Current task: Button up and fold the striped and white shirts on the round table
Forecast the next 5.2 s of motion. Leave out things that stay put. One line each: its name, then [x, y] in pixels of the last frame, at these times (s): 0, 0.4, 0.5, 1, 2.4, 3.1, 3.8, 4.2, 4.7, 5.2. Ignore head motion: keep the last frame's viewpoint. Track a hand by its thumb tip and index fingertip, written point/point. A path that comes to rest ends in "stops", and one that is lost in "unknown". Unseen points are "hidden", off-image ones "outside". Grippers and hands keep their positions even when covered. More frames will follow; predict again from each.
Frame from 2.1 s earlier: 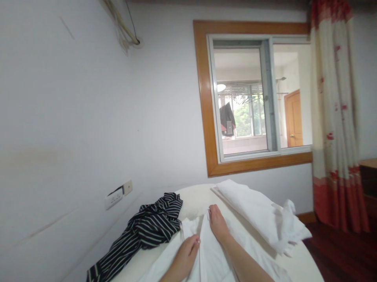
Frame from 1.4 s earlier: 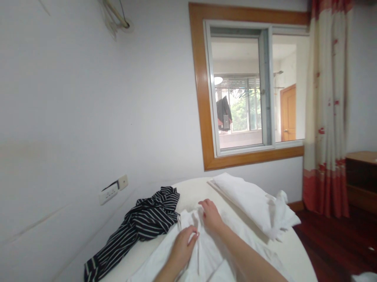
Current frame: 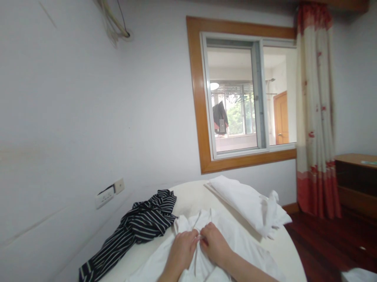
white button-up shirt: [199, 263] [199, 262] [199, 261] [194, 257] [198, 258] [200, 254] [196, 259] stops
left hand: [195, 237]/[198, 239] [196, 236]/[198, 239] [197, 235]/[199, 237] [180, 222]/[179, 228] [194, 239]/[196, 239] [190, 234]/[193, 235] [191, 236]/[192, 237] [191, 238]/[192, 241] [191, 239]/[193, 242] [189, 240]/[188, 246]
right hand: [205, 240]/[201, 242] [204, 239]/[201, 241] [205, 238]/[200, 240] [208, 223]/[207, 225] [209, 215]/[207, 215] [211, 217]/[208, 214] [199, 236]/[197, 240] [199, 237]/[197, 242] [199, 239]/[197, 243] [205, 222]/[203, 229]

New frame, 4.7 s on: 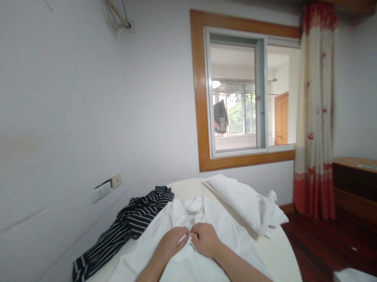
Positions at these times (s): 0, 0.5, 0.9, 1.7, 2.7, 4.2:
white button-up shirt: [191, 257] [193, 255] [195, 250] [191, 274] outside outside
left hand: [188, 236]/[189, 239] [185, 237]/[184, 243] [191, 225]/[198, 221] [175, 235]/[170, 238] [114, 245]/[118, 231] [194, 236]/[193, 248]
right hand: [195, 236]/[193, 240] [202, 219]/[200, 227] [205, 193]/[202, 196] [207, 246]/[205, 249] [256, 271]/[242, 260] [196, 236]/[199, 247]

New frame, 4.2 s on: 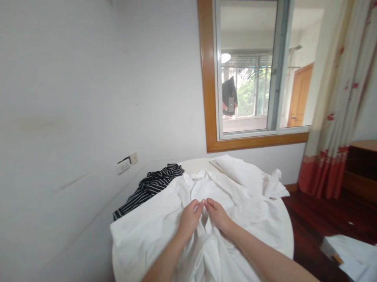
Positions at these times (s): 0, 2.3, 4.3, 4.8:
white button-up shirt: [203, 233] [203, 228] [206, 231] [205, 216]
left hand: [202, 199]/[201, 208] [199, 202]/[200, 202] [189, 196]/[191, 194] [184, 179]/[186, 176]
right hand: [203, 199]/[206, 207] [208, 198]/[210, 208] [233, 182]/[231, 191] unknown

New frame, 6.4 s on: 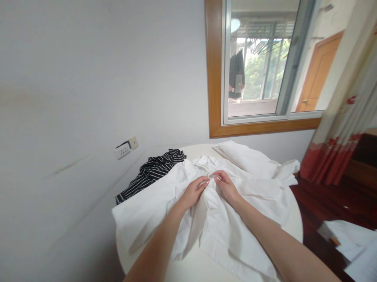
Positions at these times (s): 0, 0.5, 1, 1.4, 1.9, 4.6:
white button-up shirt: [210, 208] [210, 207] [212, 207] [212, 206] [212, 209] [220, 210]
left hand: [208, 183]/[211, 181] [210, 187]/[214, 181] [209, 188]/[212, 182] [209, 186]/[212, 183] [211, 188]/[213, 188] [190, 192]/[194, 204]
right hand: [215, 179]/[214, 175] [216, 179]/[216, 176] [212, 181]/[210, 185] [211, 180]/[210, 188] [213, 183]/[211, 190] [277, 149]/[271, 158]

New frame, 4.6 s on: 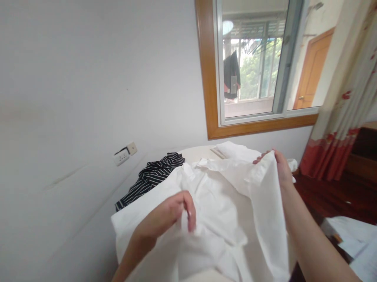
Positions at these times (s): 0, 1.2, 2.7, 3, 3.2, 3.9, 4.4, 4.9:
white button-up shirt: [212, 215] [200, 248] hidden hidden [159, 167] [153, 173] stops
white collared dress shirt: [245, 153] [245, 153] [245, 153] [245, 153] [245, 153] [245, 153] [259, 163] [255, 158]
right hand: [271, 150]/[266, 159] [201, 206]/[197, 194] [223, 186]/[217, 185] [223, 186]/[216, 184] [223, 186]/[217, 185] [232, 178]/[227, 172] [256, 181]/[259, 175] [263, 146]/[259, 149]

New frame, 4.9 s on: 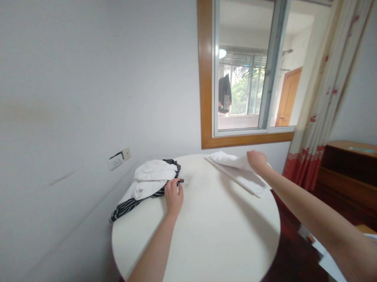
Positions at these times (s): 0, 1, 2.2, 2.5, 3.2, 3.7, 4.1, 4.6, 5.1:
white collared dress shirt: [244, 164] [204, 234] [202, 240] [204, 240] [256, 241] [335, 272] outside [239, 265] [253, 265]
left hand: [180, 185]/[181, 179] [189, 189]/[189, 184] [165, 182]/[163, 182] [164, 184]/[162, 181] [230, 210]/[231, 179] [212, 161]/[214, 159] unknown
right hand: [251, 155]/[248, 157] [221, 224]/[214, 229] [206, 242]/[203, 218] [218, 220]/[215, 222] [265, 158]/[254, 160] [328, 131]/[292, 134] [332, 191]/[319, 187] [266, 137]/[262, 141] [270, 128]/[260, 134]

